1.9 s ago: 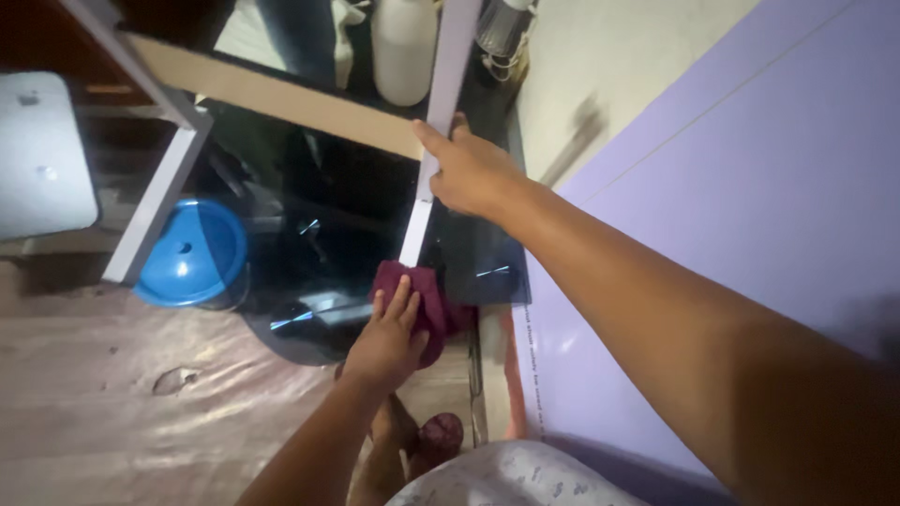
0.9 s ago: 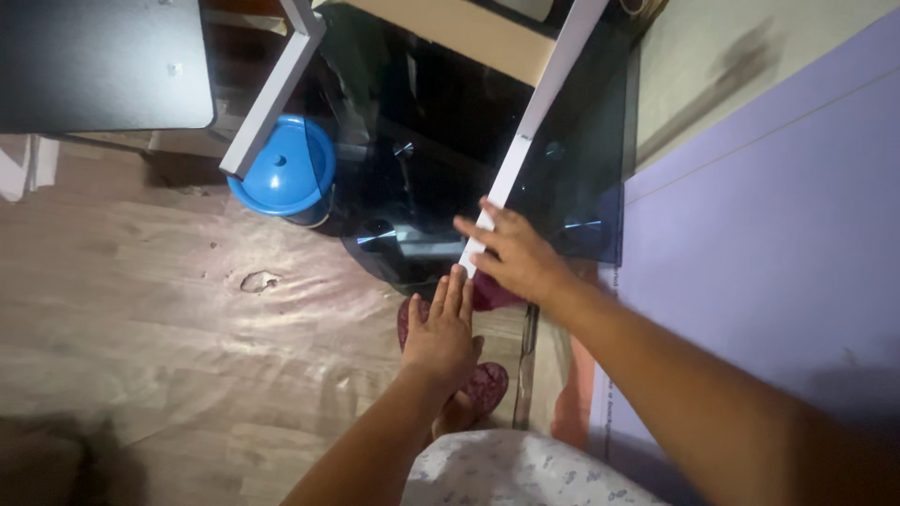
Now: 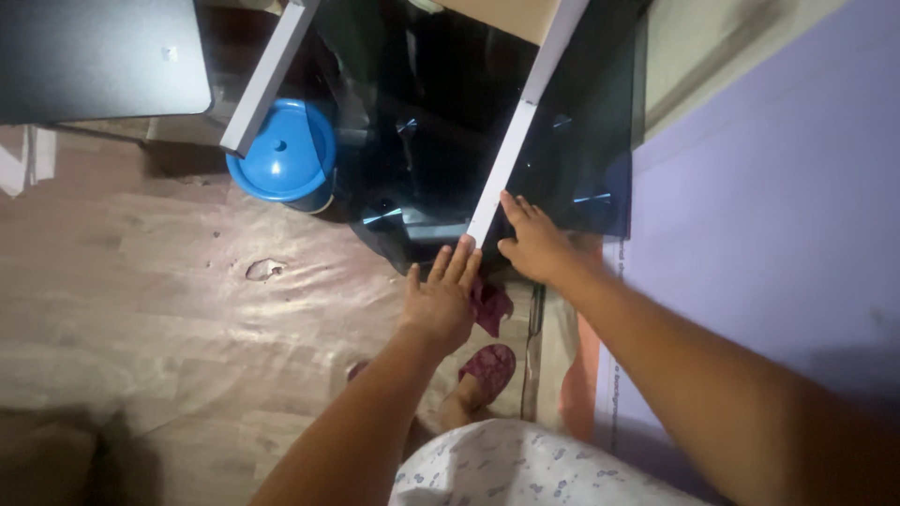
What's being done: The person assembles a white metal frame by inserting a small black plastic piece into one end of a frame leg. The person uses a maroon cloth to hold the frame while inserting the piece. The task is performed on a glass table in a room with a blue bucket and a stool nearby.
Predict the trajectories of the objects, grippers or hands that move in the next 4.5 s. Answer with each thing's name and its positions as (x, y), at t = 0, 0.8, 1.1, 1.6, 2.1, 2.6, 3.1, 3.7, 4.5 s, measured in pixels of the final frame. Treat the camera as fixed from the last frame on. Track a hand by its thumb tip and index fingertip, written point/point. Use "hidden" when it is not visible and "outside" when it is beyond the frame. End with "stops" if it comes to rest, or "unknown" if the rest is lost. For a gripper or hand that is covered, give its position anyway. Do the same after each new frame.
maroon cloth: (492, 306) (492, 306) (492, 306) (492, 306) (492, 306) (492, 306) (492, 306) (438, 305) (385, 332)
left hand: (469, 307)/(473, 249) (420, 332)/(421, 273) (427, 347)/(426, 290) (437, 332)/(438, 288) (435, 334)/(438, 297) (433, 327)/(442, 299) (432, 328)/(441, 306) (434, 336)/(439, 307) (422, 315)/(424, 296)
right hand: (502, 245)/(507, 190) (489, 289)/(499, 241) (478, 309)/(482, 269) (464, 312)/(471, 281) (454, 319)/(460, 294) (446, 314)/(453, 295) (453, 317)/(460, 303) (451, 319)/(457, 302) (430, 326)/(423, 290)

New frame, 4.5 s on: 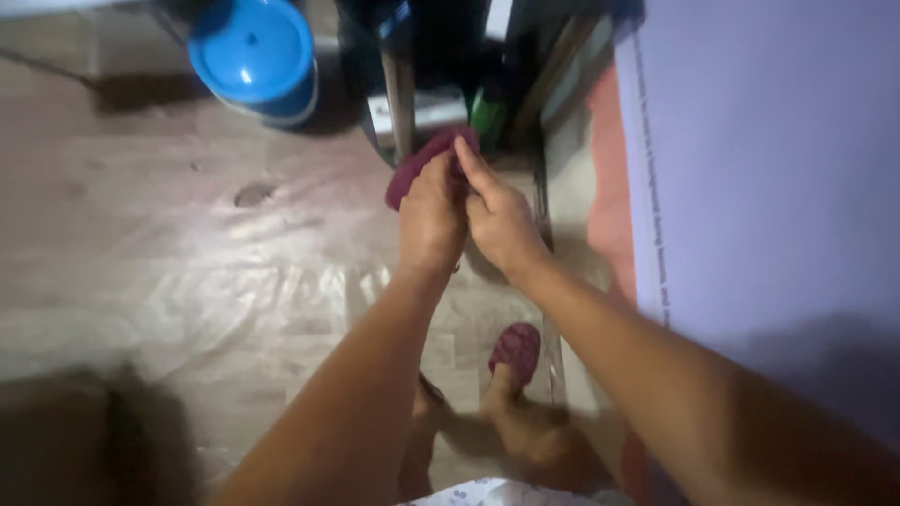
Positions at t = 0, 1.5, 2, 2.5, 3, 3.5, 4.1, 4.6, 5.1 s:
maroon cloth: (426, 166) outside outside outside outside outside outside outside outside
left hand: (461, 181)/(458, 159) outside outside outside outside outside outside outside outside
right hand: (472, 195)/(460, 139) outside outside outside outside outside outside outside outside

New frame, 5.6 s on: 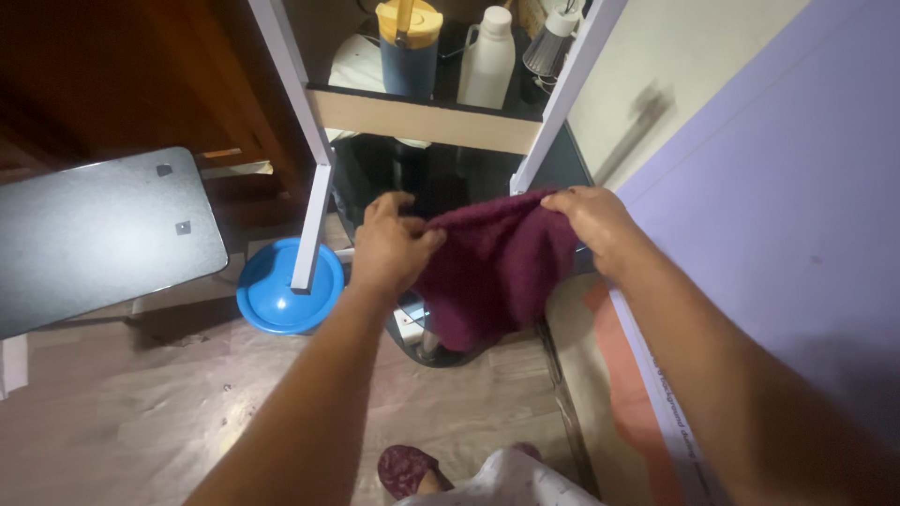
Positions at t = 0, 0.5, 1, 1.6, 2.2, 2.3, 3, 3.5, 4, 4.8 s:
maroon cloth: (495, 267) (495, 271) (511, 282) (503, 284) (508, 274) (509, 247) (484, 154) (441, 187) outside outside
white metal frame with wooden crossbar: (423, 122) (423, 122) (423, 122) (423, 122) (423, 122) (423, 122) (423, 122) (302, 113) outside outside
left hand: (442, 231)/(415, 209) (485, 214)/(483, 201) (493, 258)/(483, 237) (468, 343)/(469, 289) (464, 292)/(455, 236) (458, 273)/(451, 215) (449, 210)/(437, 146) (429, 205)/(410, 142) (402, 233)/(366, 185) (402, 277)/(367, 231)
right hand: (548, 200)/(544, 205) (498, 250)/(503, 221) (531, 253)/(508, 225) (501, 263)/(482, 236) (525, 226)/(514, 217) (526, 202)/(511, 188) (480, 128)/(481, 95) (426, 144)/(431, 108) (411, 204)/(424, 195) (416, 243)/(427, 236)

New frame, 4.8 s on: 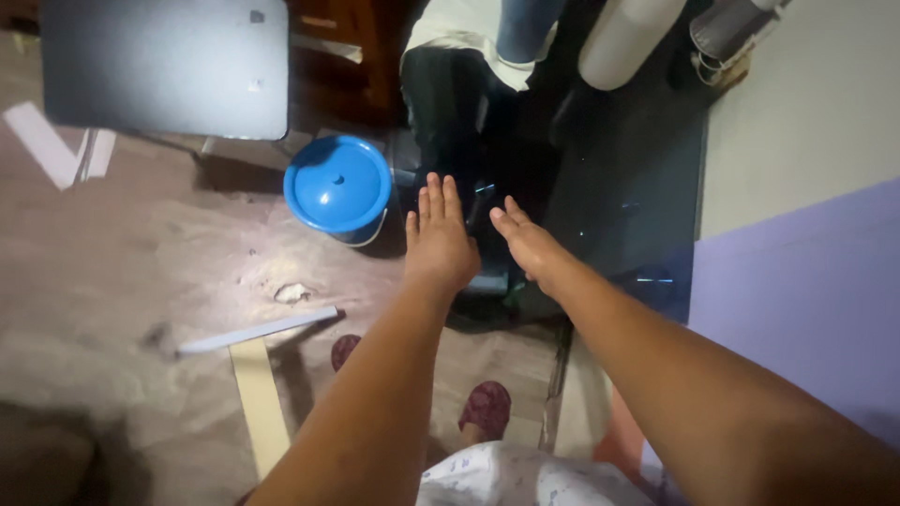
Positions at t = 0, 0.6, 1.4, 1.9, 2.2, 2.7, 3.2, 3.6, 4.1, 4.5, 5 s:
left hand: (467, 241)/(445, 177) (421, 314)/(386, 250) (416, 428)/(380, 356) outside/(370, 449) outside/(354, 503) outside outside outside outside outside outside
right hand: (494, 211)/(511, 199) (408, 258)/(416, 238) (387, 378)/(390, 344) (375, 491)/(383, 425) outside/(366, 483) outside outside outside outside outside outside

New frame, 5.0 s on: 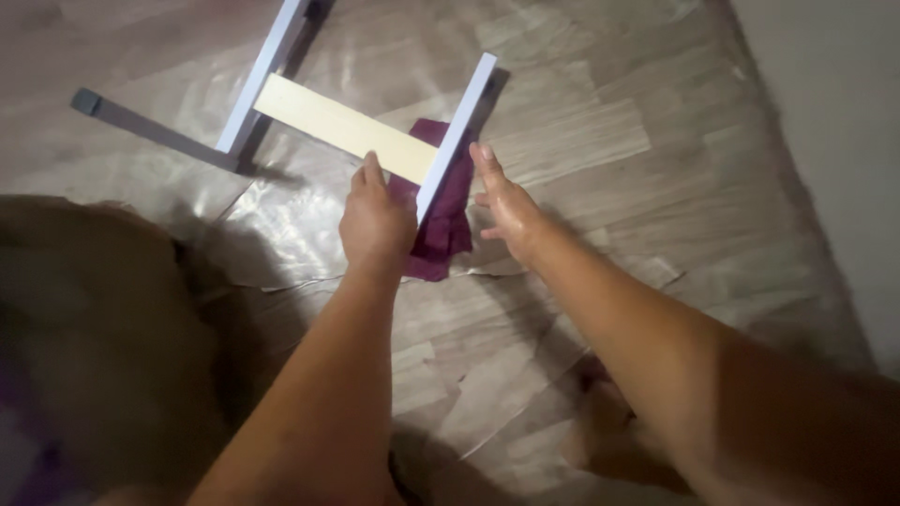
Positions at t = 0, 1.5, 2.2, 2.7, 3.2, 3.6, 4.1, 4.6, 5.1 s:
maroon cloth: (439, 202) (439, 202) (451, 198) (417, 209) (371, 128) (286, 5) hidden hidden hidden
white metal frame with wooden crossbar: (347, 128) (366, 134) (368, 126) (374, 125) outside outside hidden hidden hidden
left hand: (409, 196)/(368, 152) (432, 224)/(436, 206) (437, 203)/(440, 202) (447, 187)/(455, 189) (469, 113)/(468, 90) outside unknown
right hand: (486, 149)/(474, 148) (452, 174)/(441, 181) (444, 190)/(429, 186) (438, 190)/(430, 187) (453, 82)/(439, 80) outside unknown

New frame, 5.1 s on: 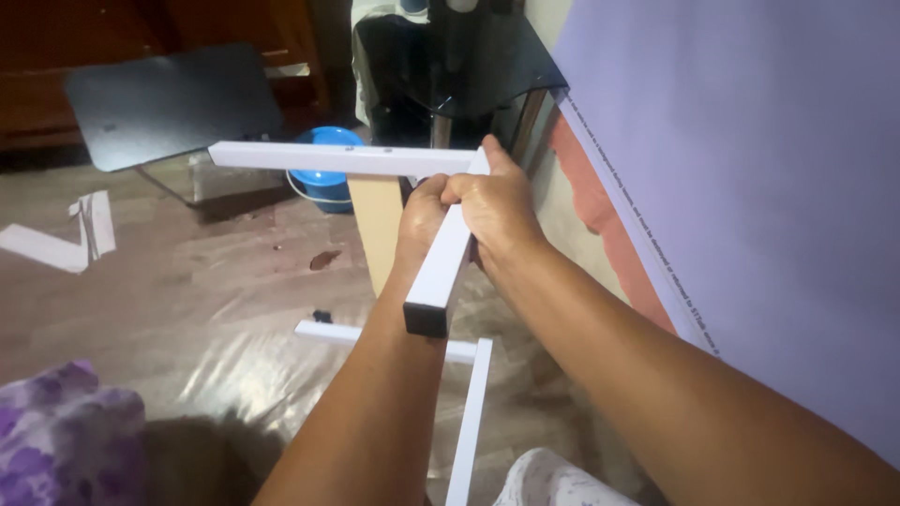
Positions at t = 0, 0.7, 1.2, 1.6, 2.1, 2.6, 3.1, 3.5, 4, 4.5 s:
maroon cloth: hidden hidden (418, 81) (382, 31) outside outside outside outside outside outside
white metal frame with wooden crossbar: (377, 232) (379, 132) (368, 80) (374, 63) outside outside outside outside outside outside
left hand: (450, 176)/(476, 178) (448, 87)/(458, 76) (353, 23)/(363, 24) outside outside outside outside outside outside outside
right hand: (452, 192)/(489, 140) (452, 100)/(481, 45) (457, 11)/outside outside outside outside outside outside outside outside

